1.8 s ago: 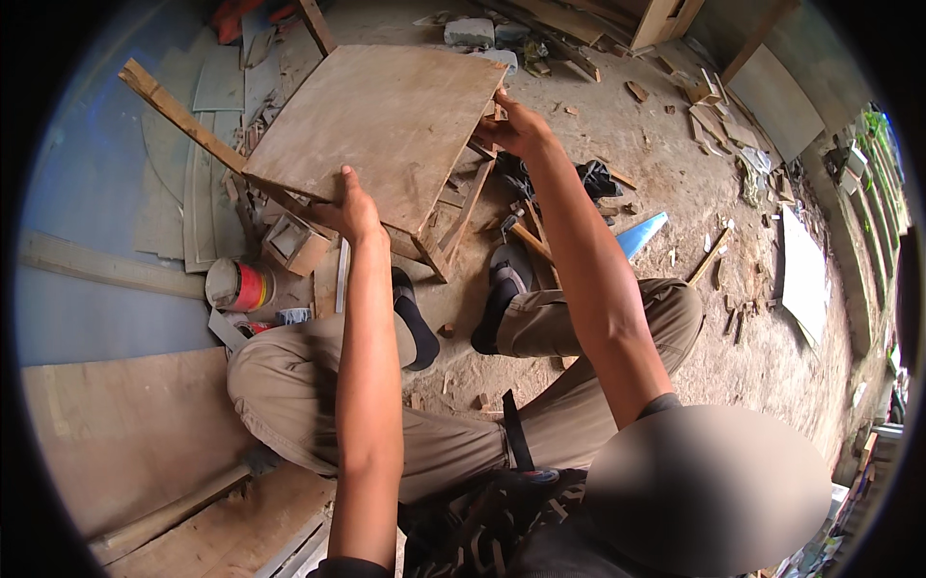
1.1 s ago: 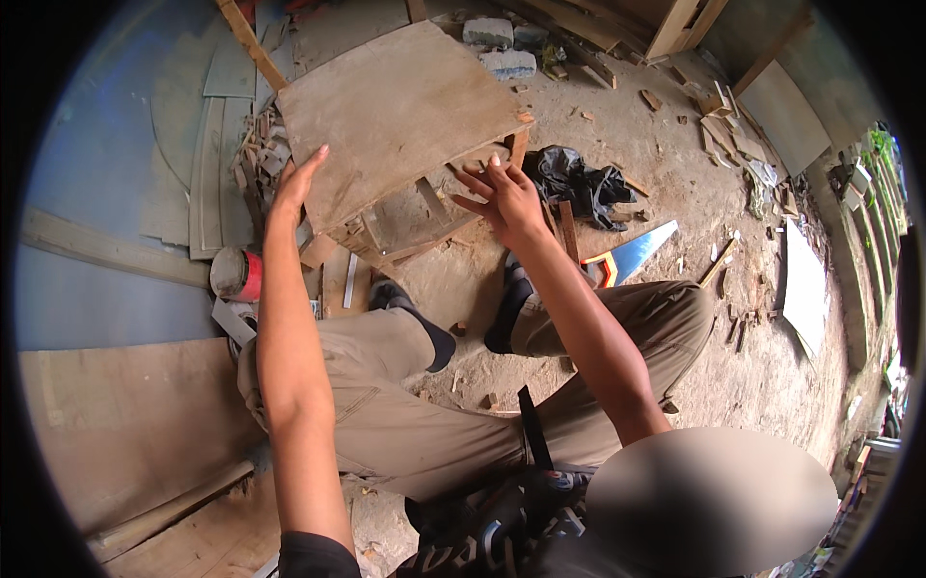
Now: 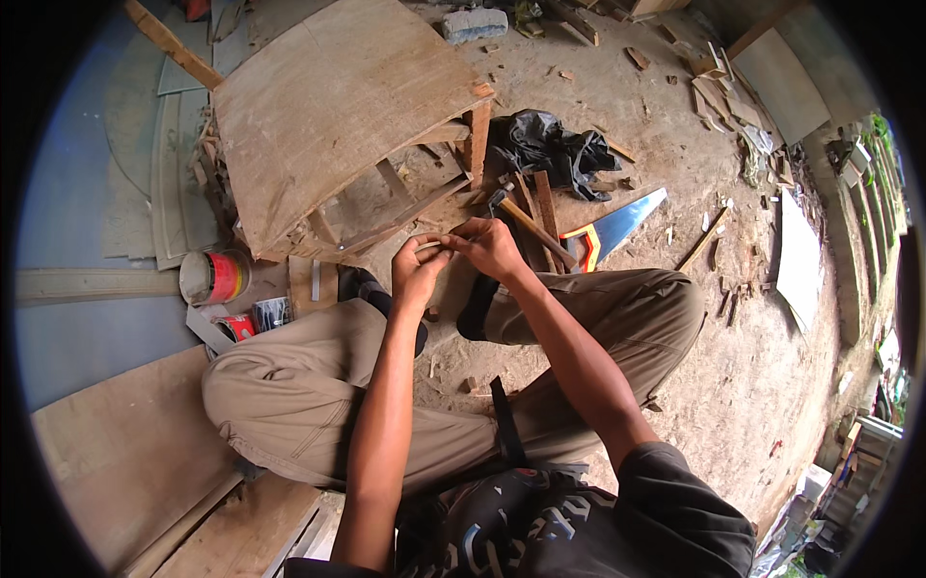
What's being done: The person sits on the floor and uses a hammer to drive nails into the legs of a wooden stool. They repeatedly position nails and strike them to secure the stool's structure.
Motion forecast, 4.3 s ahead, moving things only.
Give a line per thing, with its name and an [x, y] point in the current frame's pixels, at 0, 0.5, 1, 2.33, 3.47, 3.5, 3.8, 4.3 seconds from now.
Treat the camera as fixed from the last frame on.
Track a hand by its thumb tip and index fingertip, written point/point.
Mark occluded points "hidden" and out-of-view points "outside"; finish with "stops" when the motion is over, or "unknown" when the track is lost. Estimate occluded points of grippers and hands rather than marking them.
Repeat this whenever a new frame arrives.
claw hammer with wooden handle: [532, 228] [523, 219] [524, 211] [438, 238] [431, 230] stops
small metal nail: [438, 243] [378, 215] [382, 218] hidden hidden hidden hidden hidden
left hand: [448, 251]/[442, 239] [381, 214]/[377, 210] [384, 215]/[379, 213] [389, 216]/[386, 215] [395, 223]/[390, 221] [395, 223]/[390, 221] [394, 228]/[389, 225] [384, 223]/[382, 219]
right hand: [447, 239]/[455, 239] [535, 236]/[555, 233] [534, 227]/[544, 235] [440, 266]/[457, 279] [435, 257]/[448, 273] stops

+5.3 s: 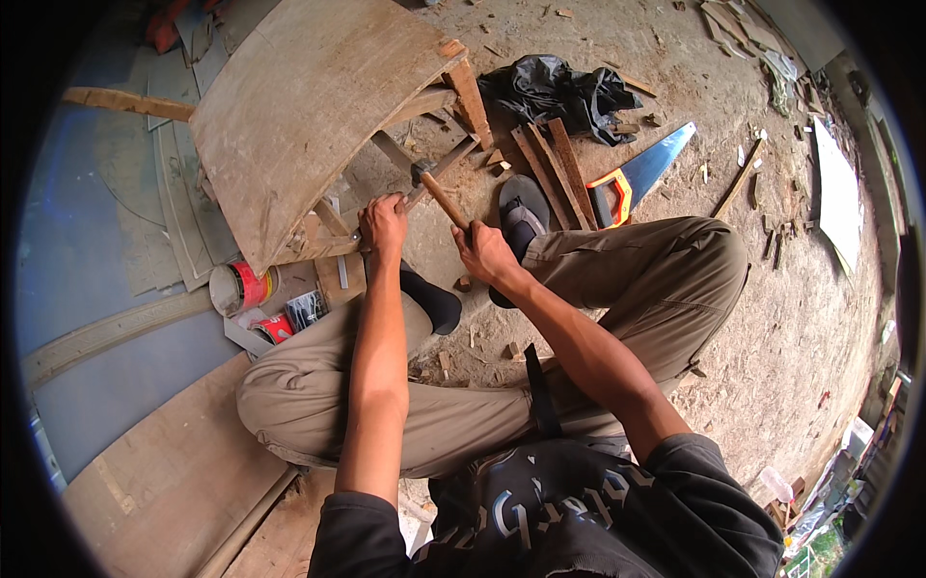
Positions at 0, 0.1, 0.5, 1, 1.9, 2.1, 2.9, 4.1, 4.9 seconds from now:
left hand: [402, 199]/[400, 196] [403, 199]/[401, 196] [402, 199]/[400, 196] [403, 200]/[401, 198] [403, 203]/[400, 204] [403, 203]/[401, 204] [402, 204]/[402, 204] [408, 218]/[392, 213] [415, 199]/[410, 197]

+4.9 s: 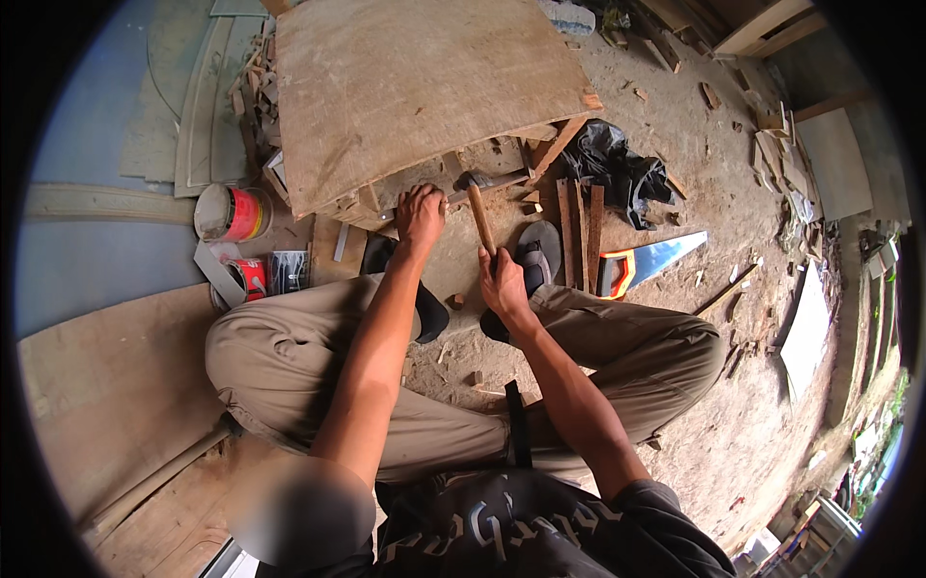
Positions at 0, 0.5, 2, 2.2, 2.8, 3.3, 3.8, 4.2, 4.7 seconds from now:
left hand: [444, 203]/[441, 199] [442, 200]/[437, 199] [417, 210]/[415, 211] [417, 215]/[414, 214] [416, 215]/[415, 215] [417, 212]/[416, 210] [427, 219]/[415, 211] [419, 213]/[418, 211] [418, 211]/[415, 211]
right hand: [482, 250]/[494, 264] [475, 260]/[488, 270] [478, 257]/[491, 265] [475, 260]/[489, 267] stops

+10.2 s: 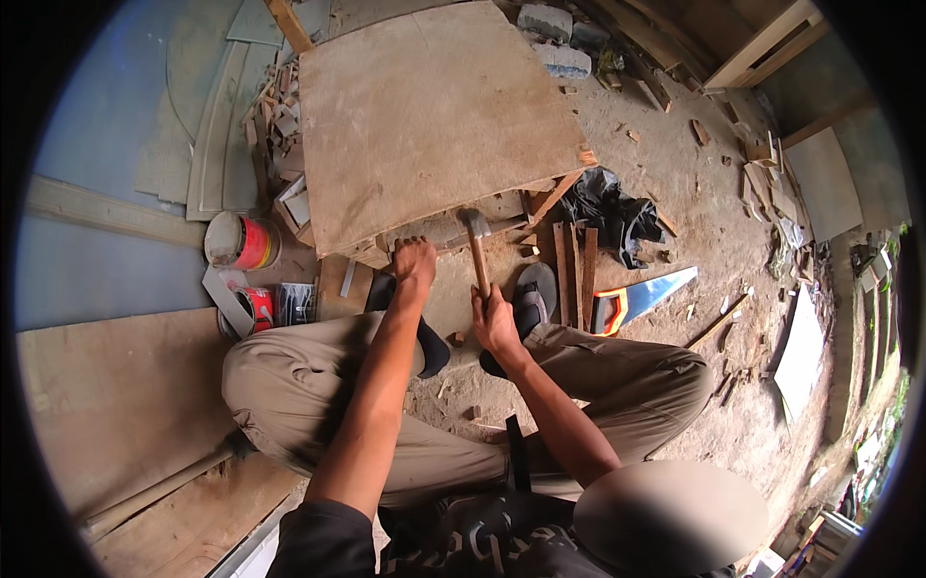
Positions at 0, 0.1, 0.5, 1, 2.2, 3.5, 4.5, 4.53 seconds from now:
wooden stool with plywood seat: [428, 139] [428, 139] [428, 139] [428, 139] [441, 125] [438, 131] [429, 138] [429, 137]

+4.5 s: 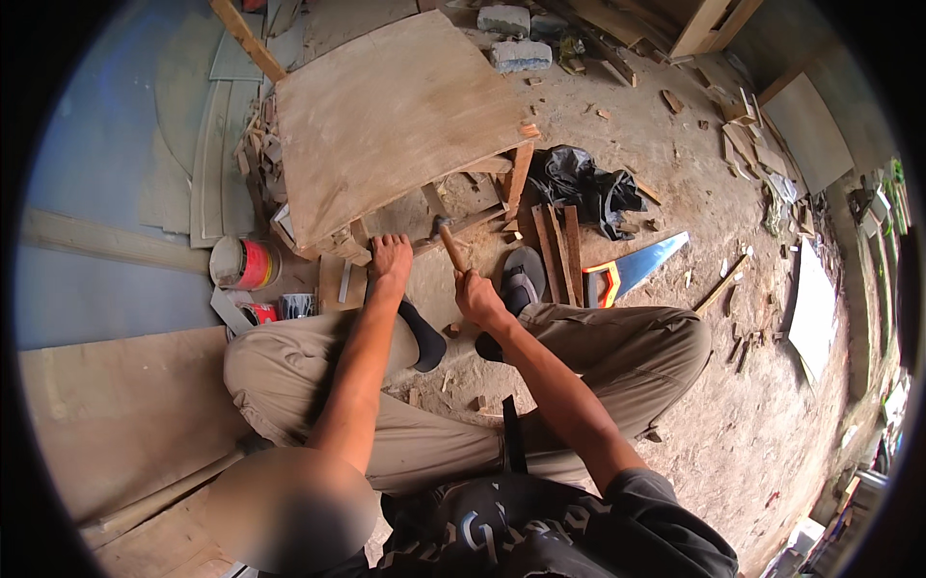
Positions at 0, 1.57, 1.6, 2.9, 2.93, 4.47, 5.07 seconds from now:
wooden stool with plywood seat: [396, 137] [410, 131] [410, 131] [412, 140] [412, 139] [416, 121] [411, 127]
claw hammer with wooden handle: [453, 250] [490, 276] [489, 276] [494, 269] [494, 269] [433, 243] [444, 237]
left hand: [401, 252]/[397, 240] [412, 254]/[405, 246] [412, 254]/[406, 245] [423, 260]/[411, 251] [423, 260]/[411, 251] [366, 263]/[356, 249] [357, 238]/[372, 228]
right hand: [457, 272]/[468, 281] [489, 295]/[504, 301] [489, 295]/[503, 303] [494, 284]/[507, 302] [494, 284]/[507, 302] [437, 276]/[451, 281] [442, 276]/[451, 283]

